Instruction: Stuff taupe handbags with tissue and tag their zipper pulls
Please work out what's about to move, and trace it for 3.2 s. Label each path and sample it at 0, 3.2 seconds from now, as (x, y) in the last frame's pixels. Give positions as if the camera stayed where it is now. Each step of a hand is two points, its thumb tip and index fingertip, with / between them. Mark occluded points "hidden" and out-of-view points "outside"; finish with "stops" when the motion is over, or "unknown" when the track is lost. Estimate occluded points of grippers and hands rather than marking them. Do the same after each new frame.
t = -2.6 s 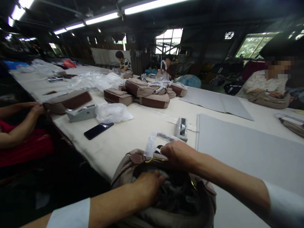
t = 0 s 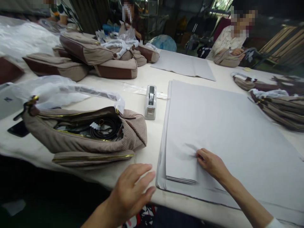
grey tissue paper sheet: (223, 136) (163, 127)
left hand: (155, 186)/(161, 175) (175, 175)/(171, 162)
right hand: (201, 159)/(198, 158) (181, 152)/(177, 144)

